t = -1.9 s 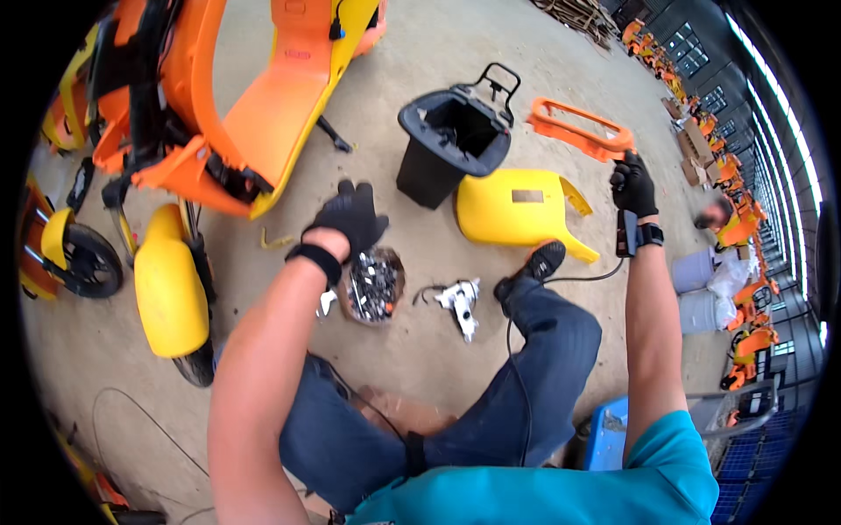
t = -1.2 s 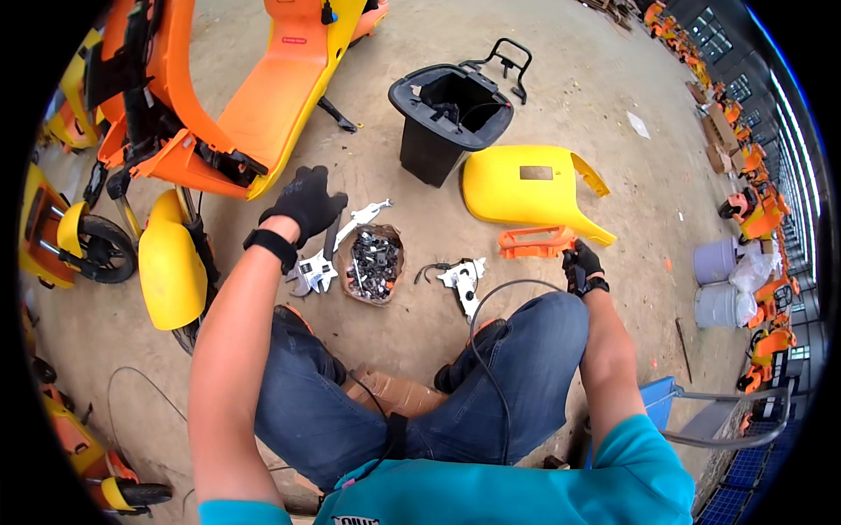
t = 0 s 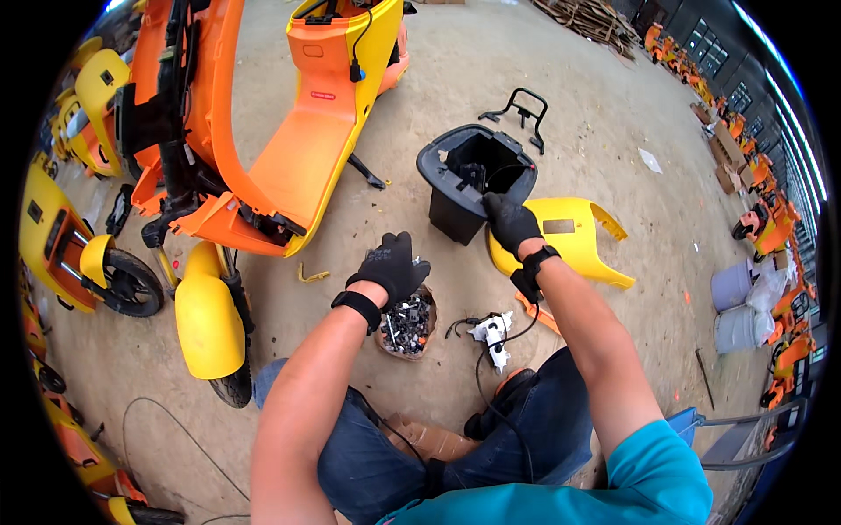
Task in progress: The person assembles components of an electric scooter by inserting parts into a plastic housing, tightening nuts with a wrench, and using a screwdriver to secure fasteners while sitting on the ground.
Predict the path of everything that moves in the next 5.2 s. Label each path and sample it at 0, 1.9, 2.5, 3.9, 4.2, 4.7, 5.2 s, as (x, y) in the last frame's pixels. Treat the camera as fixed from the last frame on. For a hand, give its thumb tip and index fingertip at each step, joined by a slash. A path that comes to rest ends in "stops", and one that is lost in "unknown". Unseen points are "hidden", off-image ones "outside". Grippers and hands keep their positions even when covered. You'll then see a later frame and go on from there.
black plastic storage bin: (473, 179) (478, 252) (478, 256) (477, 273) (480, 269) (478, 281) (492, 289)
small dark module with shiny face: hidden (592, 277) (581, 293) hidden (568, 286) stops
small yellow forked plastic cover: hidden (474, 270) (475, 272) (493, 282) (589, 247) (573, 308) (573, 308)
left hand: (424, 267)/(403, 242) (416, 265)/(401, 253) (416, 270)/(400, 258) (428, 304)/(413, 301) (424, 287)/(412, 287) (418, 300)/(402, 298) (451, 324)/(441, 319)
right hand: (494, 210)/(488, 201) (617, 272)/(614, 272) (604, 261)/(600, 261) (526, 267)/(524, 262) (616, 259)/(613, 265) (561, 265)/(553, 263) (466, 284)/(466, 278)

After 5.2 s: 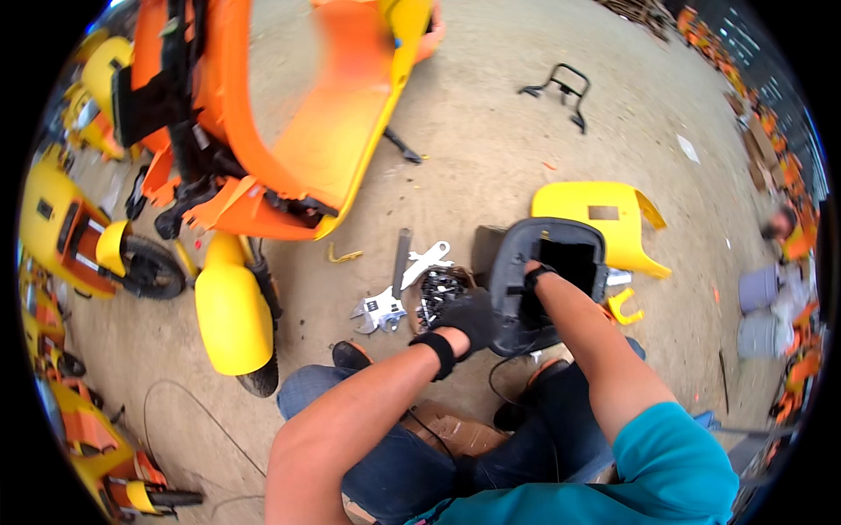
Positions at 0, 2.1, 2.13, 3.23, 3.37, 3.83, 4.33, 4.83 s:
black plastic storage bin: (541, 282) (527, 226) (526, 226) (491, 160) stops
brown paper bag of fasteners: (440, 294) (440, 294) (440, 294) (440, 294) (440, 294) (440, 294) (444, 304) (497, 281)
left hand: (495, 317)/(484, 310) (488, 239)/(482, 253) (486, 242)/(480, 255) (476, 183)/(482, 184) (478, 185)/(482, 189) (427, 195)/(429, 199) (378, 218)/(379, 218) (404, 245)/(391, 247)
right hand: (507, 269)/(507, 262) (641, 268)/(641, 269) (643, 270)/(643, 270) (605, 277)/(605, 274) (583, 272)/(587, 272) (457, 312)/(471, 334) (472, 336)/(479, 330) (525, 305)/(532, 301)

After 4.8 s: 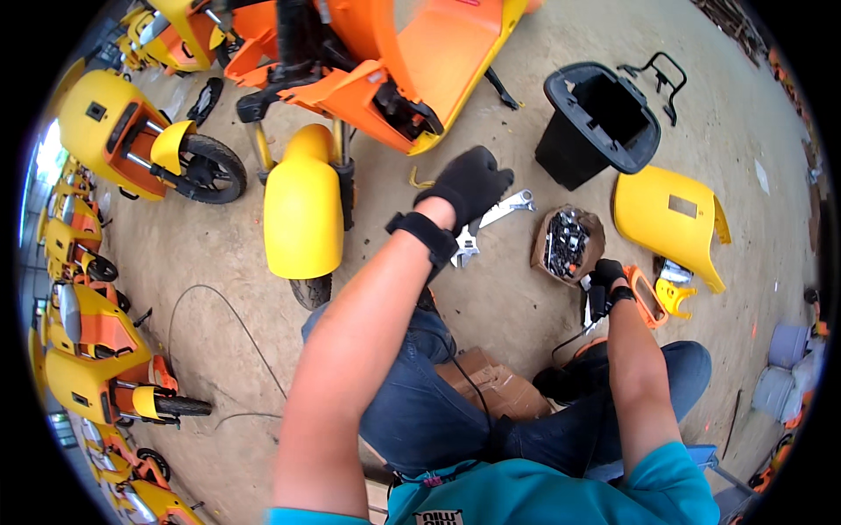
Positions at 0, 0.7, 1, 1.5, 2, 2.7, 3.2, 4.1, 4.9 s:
small black-handled screwdriver: hidden hidden hidden hidden hidden (527, 204) (531, 221) (460, 178) (422, 156)
left hand: (510, 174)/(491, 175) (444, 125)/(432, 121) (448, 99)/(438, 80) (385, 66)/(365, 38) (406, 50)/(373, 73) (393, 51)/(365, 62) (393, 67)/(381, 61) (390, 82)/(372, 54) (385, 73)/(342, 66)
right hand: (589, 276)/(596, 274) (593, 210)/(591, 196) (576, 212)/(574, 198) (553, 214)/(546, 205) (544, 221)/(536, 211) (540, 213)/(533, 200) (538, 223)/(536, 213) (471, 170)/(458, 181) (435, 153)/(418, 159)

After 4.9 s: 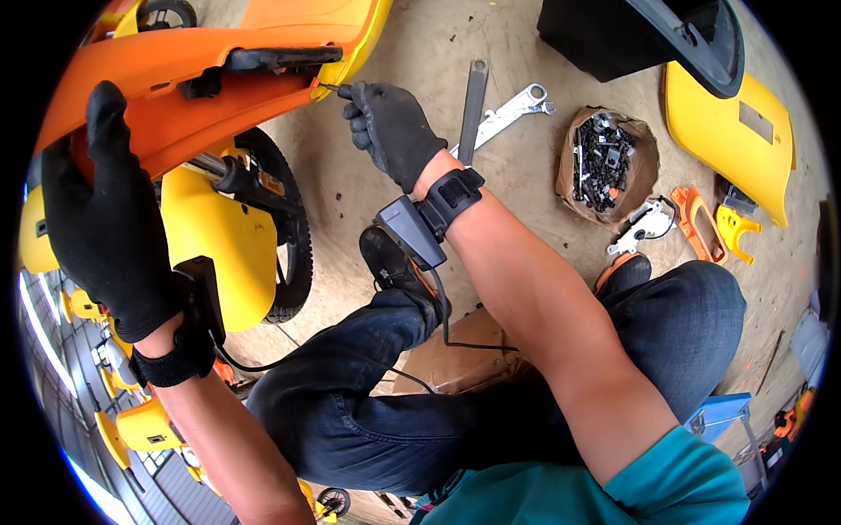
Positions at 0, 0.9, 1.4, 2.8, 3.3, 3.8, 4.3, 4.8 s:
left hand: (123, 92)/(97, 119) (120, 96)/(100, 110) (126, 91)/(100, 104) (98, 75)/(87, 67) (105, 83)/(96, 73) (102, 77)/(89, 72) stops
right hand: (358, 81)/(339, 97) (344, 83)/(341, 114) (336, 88)/(354, 92) (352, 69)/(345, 87) (357, 114)/(352, 102) (352, 86)/(348, 91) (359, 77)/(352, 89) (361, 77)/(351, 95)

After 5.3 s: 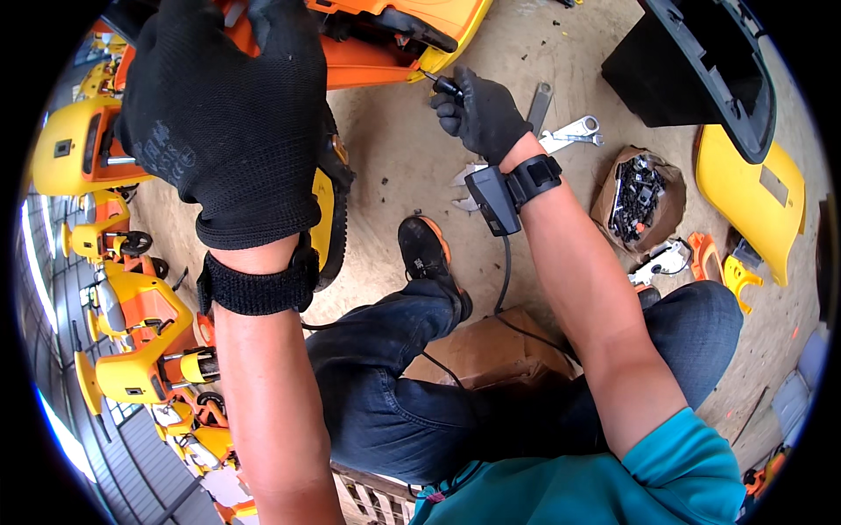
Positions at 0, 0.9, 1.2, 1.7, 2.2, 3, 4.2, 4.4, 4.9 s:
right hand: (451, 72)/(437, 85) (457, 67)/(444, 79) (449, 75)/(440, 86) (454, 76)/(442, 87) (451, 82)/(443, 89) (445, 84)/(442, 79) (444, 96)/(443, 86) (443, 89)/(438, 75) (439, 98)/(442, 76)

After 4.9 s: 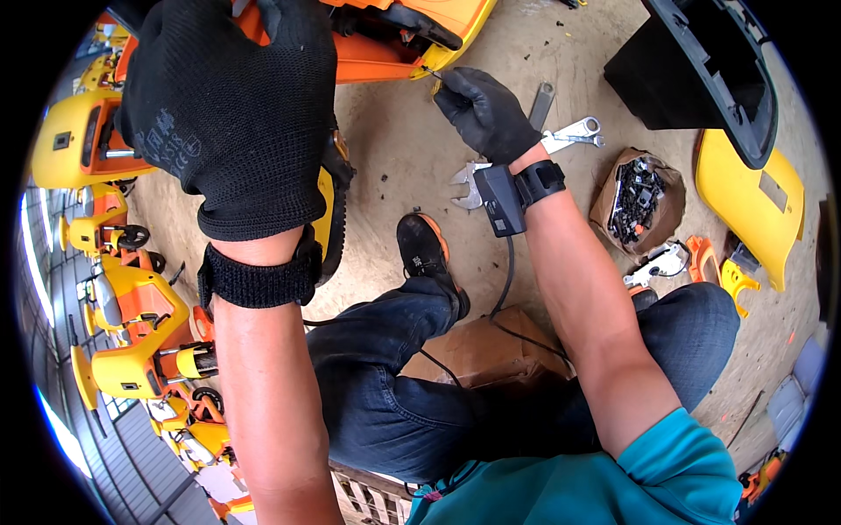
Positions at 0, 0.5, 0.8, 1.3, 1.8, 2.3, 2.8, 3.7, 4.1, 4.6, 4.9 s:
small black-handled screwdriver: (444, 80) (445, 80) (444, 80) (464, 92) (607, 184) (633, 225) (635, 233) (615, 208) (606, 197) (449, 115) (436, 78)
right hand: (442, 96)/(445, 74) (453, 89)/(447, 77) (454, 102)/(448, 86) (480, 102)/(465, 95) (615, 174)/(606, 182) (651, 213)/(639, 212) (653, 215)/(644, 220) (632, 207)/(633, 211) (604, 197)/(609, 194) (436, 120)/(438, 100) (419, 84)/(415, 90)

